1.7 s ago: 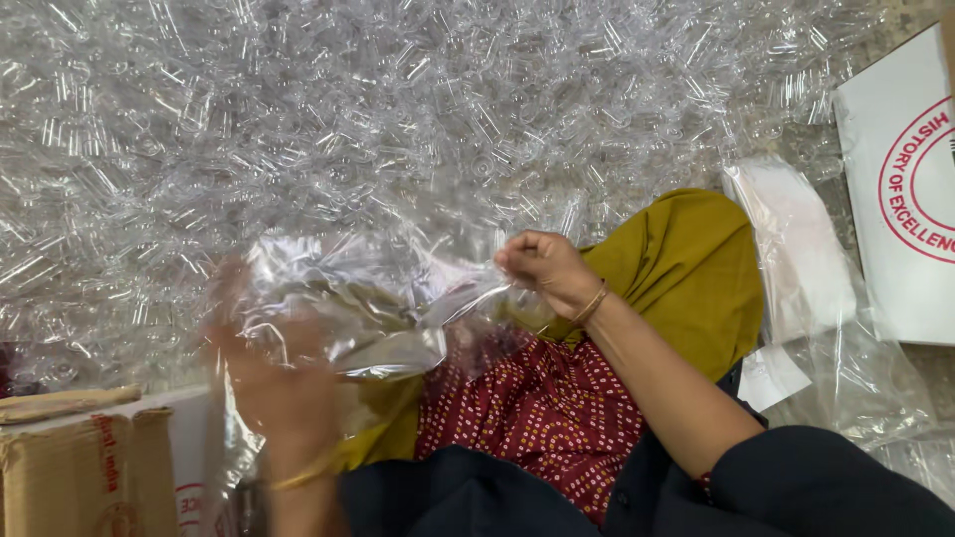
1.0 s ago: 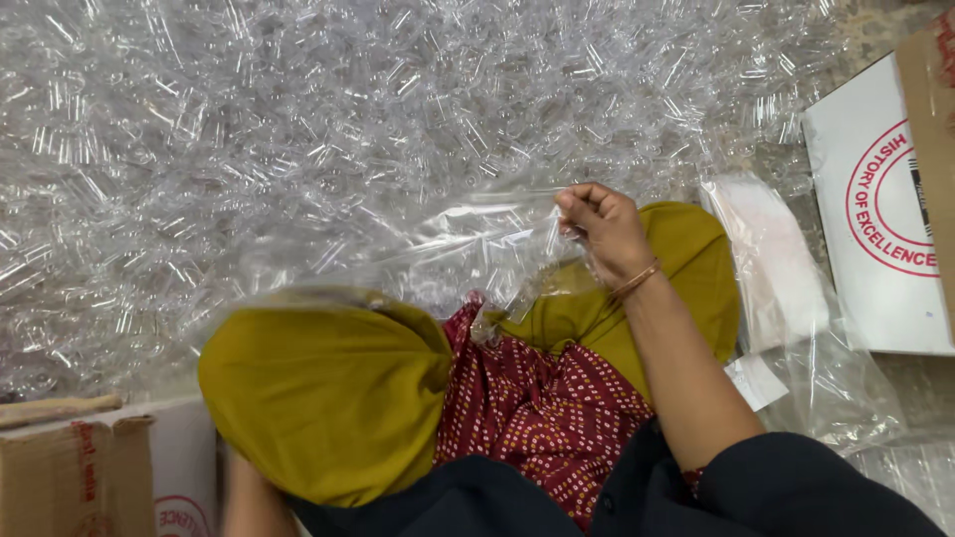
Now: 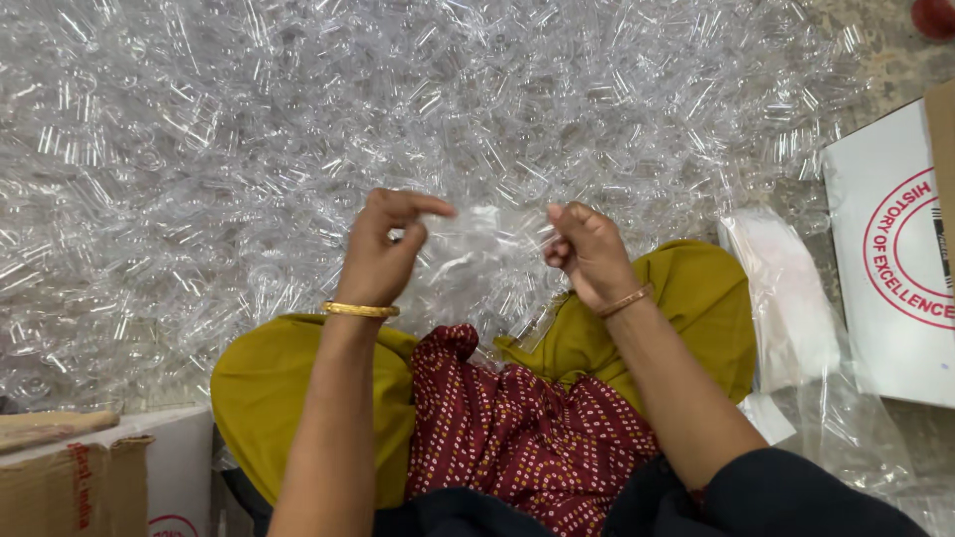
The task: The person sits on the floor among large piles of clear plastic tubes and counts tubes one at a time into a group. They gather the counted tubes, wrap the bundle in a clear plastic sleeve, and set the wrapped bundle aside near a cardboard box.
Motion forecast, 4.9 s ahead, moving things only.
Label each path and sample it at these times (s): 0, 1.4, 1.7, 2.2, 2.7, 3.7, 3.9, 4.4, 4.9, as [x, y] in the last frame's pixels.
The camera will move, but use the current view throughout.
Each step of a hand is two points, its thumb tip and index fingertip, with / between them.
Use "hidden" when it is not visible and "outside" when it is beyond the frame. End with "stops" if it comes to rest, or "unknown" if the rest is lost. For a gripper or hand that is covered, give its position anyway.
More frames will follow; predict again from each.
clear plastic sleeve bag: [489, 261] [676, 378] [505, 392] [418, 403] [430, 403] stops
nested stack of clear plastic tubes: hidden hidden hidden hidden [388, 228] [438, 235] [425, 241] [418, 252] [420, 255]
left hand: [438, 230]/[455, 223] [451, 160]/[419, 168] [357, 207]/[346, 219] [409, 209]/[364, 199] [383, 219]/[379, 188] [421, 221]/[437, 204] [410, 224]/[422, 207] [401, 224]/[417, 221] [393, 223]/[410, 210]
right hand: [545, 210]/[559, 233] [430, 246]/[440, 184] [430, 449]/[397, 368] [430, 486]/[396, 463] [511, 154]/[518, 140] [477, 197]/[459, 175] [478, 174]/[465, 158] [444, 168]/[449, 165] [449, 167]/[445, 154]

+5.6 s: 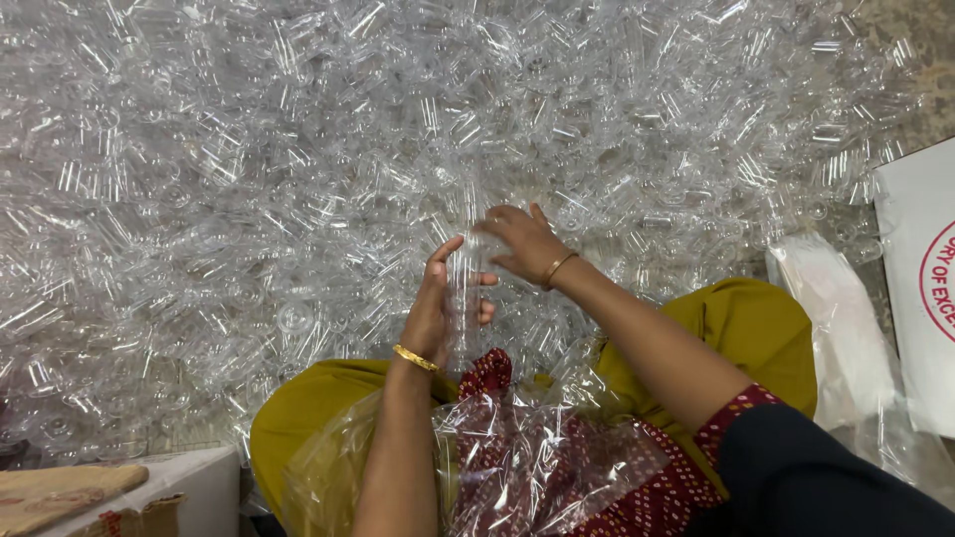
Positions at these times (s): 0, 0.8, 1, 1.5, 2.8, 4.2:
nested stack of clear plastic tubes: [464, 286] [460, 284] [477, 284] [514, 264] [476, 266] [482, 233]
left hand: [435, 258]/[458, 238] [425, 264]/[449, 242] [445, 266]/[477, 247] [506, 297]/[495, 246] [483, 296]/[461, 249] [480, 286]/[455, 238]
right hand: [492, 254]/[475, 218] [514, 288]/[512, 228] [541, 250]/[529, 206] [560, 234]/[534, 188] [569, 265]/[561, 234] [557, 207]/[549, 171]

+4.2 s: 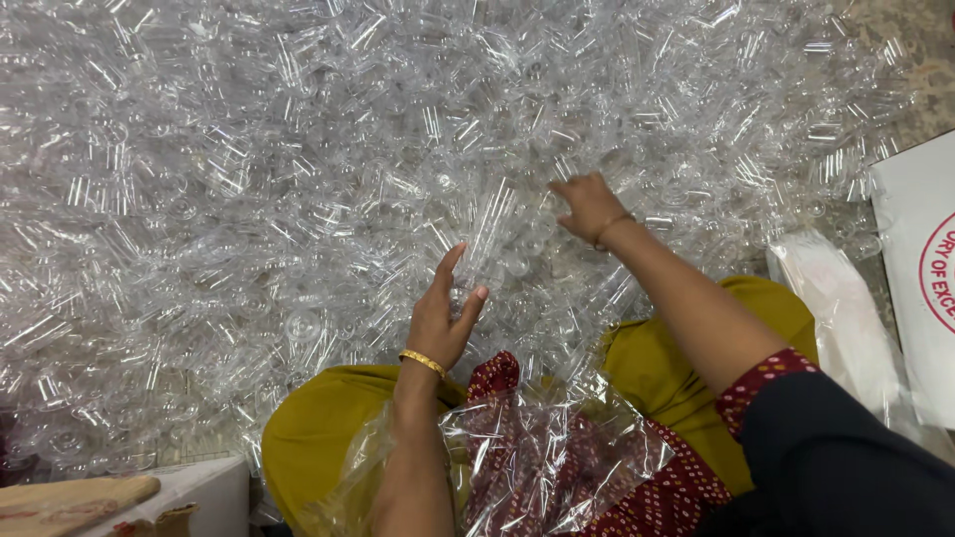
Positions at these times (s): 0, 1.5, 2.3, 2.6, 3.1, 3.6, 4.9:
nested stack of clear plastic tubes: [486, 239] [458, 182] [506, 206] [540, 225] [436, 183] [478, 153] [523, 219]
left hand: [486, 290]/[460, 244] [464, 244]/[474, 214] [518, 317]/[497, 245] [524, 343]/[519, 267] [493, 278]/[453, 212] [499, 288]/[504, 274] [402, 173]/[364, 135]
right hand: [559, 211]/[550, 176] [507, 317]/[507, 275] [556, 223]/[556, 184] [565, 124]/[553, 105] [531, 318]/[522, 277] [503, 291]/[525, 251] [534, 323]/[550, 295]

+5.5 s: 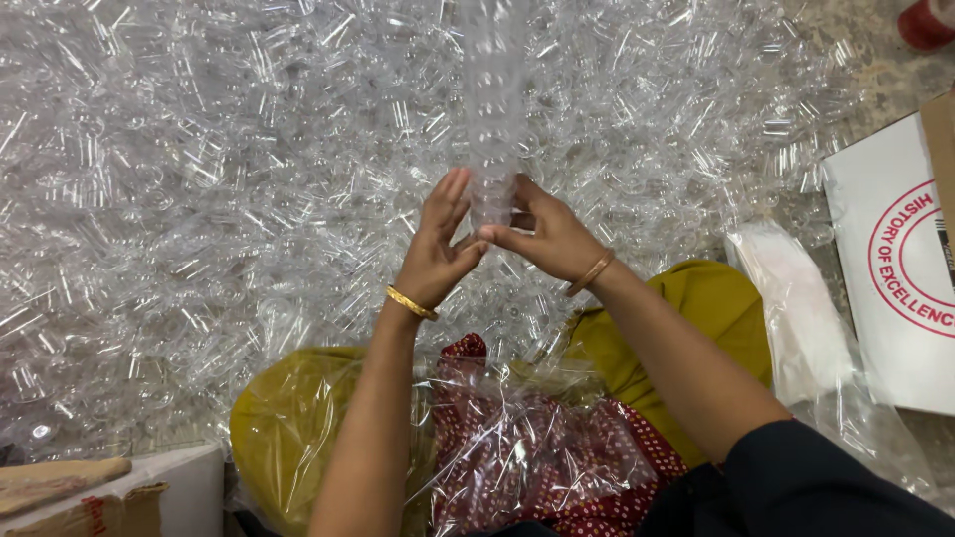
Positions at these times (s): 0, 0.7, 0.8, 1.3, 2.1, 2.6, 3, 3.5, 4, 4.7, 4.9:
clear plastic sleeve bag: [455, 437] [455, 437] [455, 437] [455, 437] [455, 437] [455, 437] [455, 437] [455, 437] [455, 437] [330, 436] [294, 409]
nested stack of clear plastic tubes: [492, 104] [495, 140] [492, 146] [427, 154] [469, 175] [484, 179] [488, 185] [492, 202] [475, 127] [525, 261] [505, 233]
left hand: [479, 249]/[454, 173] [462, 251]/[461, 245] [461, 253]/[462, 249] [466, 274]/[440, 227] [467, 288]/[443, 245] [471, 293]/[447, 246] [471, 297]/[451, 246] [459, 289]/[439, 243] [500, 241]/[467, 201] [423, 283]/[434, 260] [397, 235]/[395, 197]
right hand: [483, 234]/[490, 179] [469, 253]/[497, 196] [469, 260]/[493, 206] [476, 288]/[476, 227] [479, 301]/[470, 263] [495, 259]/[501, 197] [521, 224]/[534, 173] [566, 104]/[567, 84] [506, 249]/[508, 182] [629, 261]/[595, 222] [610, 260]/[573, 217]

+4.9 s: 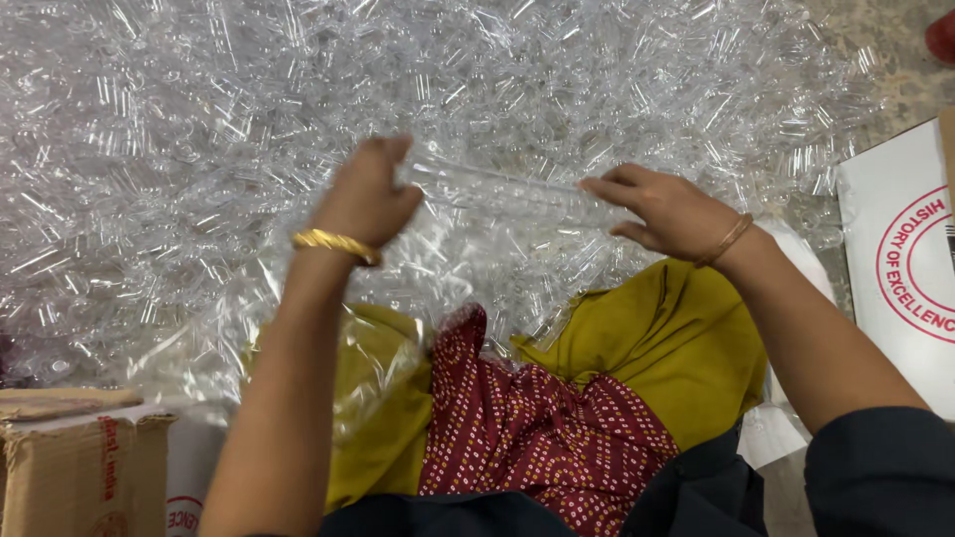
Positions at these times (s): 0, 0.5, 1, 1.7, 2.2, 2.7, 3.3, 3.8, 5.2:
clear plastic sleeve bag: [306, 321] [460, 186] [607, 287] [551, 267] stops
nested stack of clear plastic tubes: [515, 194] [410, 234] [503, 257] [478, 190] stops
nested stack of clear plastic tubes: hidden hidden hidden hidden [337, 233] [438, 229] [420, 233] [436, 224] [453, 212]
left hand: [411, 191]/[412, 156] [641, 247]/[661, 215] [773, 442]/[791, 428] [389, 231]/[379, 205] [353, 226]/[342, 214] [433, 233]/[417, 190] [401, 208]/[409, 209] [404, 209]/[419, 188] [439, 244]/[431, 189]
right hand: [615, 233]/[582, 187] [523, 276]/[497, 240] [522, 324]/[532, 283] [631, 318]/[607, 308] [481, 244]/[482, 226] [457, 202]/[453, 204] [475, 197]/[466, 179] [458, 177]/[457, 177] [492, 167]/[488, 169]

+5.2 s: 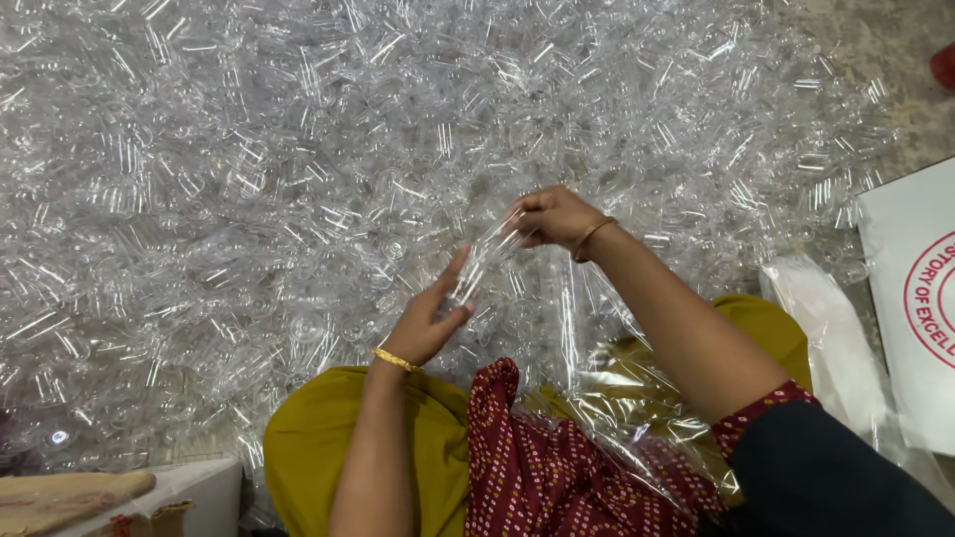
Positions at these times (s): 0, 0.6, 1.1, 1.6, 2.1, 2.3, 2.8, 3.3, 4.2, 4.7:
nested stack of clear plastic tubes: [480, 265] [451, 279] [408, 250] [462, 238] [418, 241] [414, 241] [461, 231] [468, 215] [522, 245] [569, 263]
left hand: [471, 305]/[459, 245] [429, 283]/[449, 234] [422, 293]/[382, 222] [440, 301]/[432, 243] [415, 292]/[392, 239] [412, 292]/[391, 239] [428, 308]/[424, 249] [460, 305]/[441, 248] [476, 337]/[486, 279] [498, 354]/[507, 294]
right hand: [517, 216]/[513, 217] [507, 219]/[481, 209] [463, 257]/[460, 224] [521, 180]/[535, 160] [455, 288]/[465, 261] [488, 278]/[495, 240] [541, 196]/[529, 143] [545, 202]/[554, 164] [581, 171]/[576, 159] [696, 189]/[692, 169]

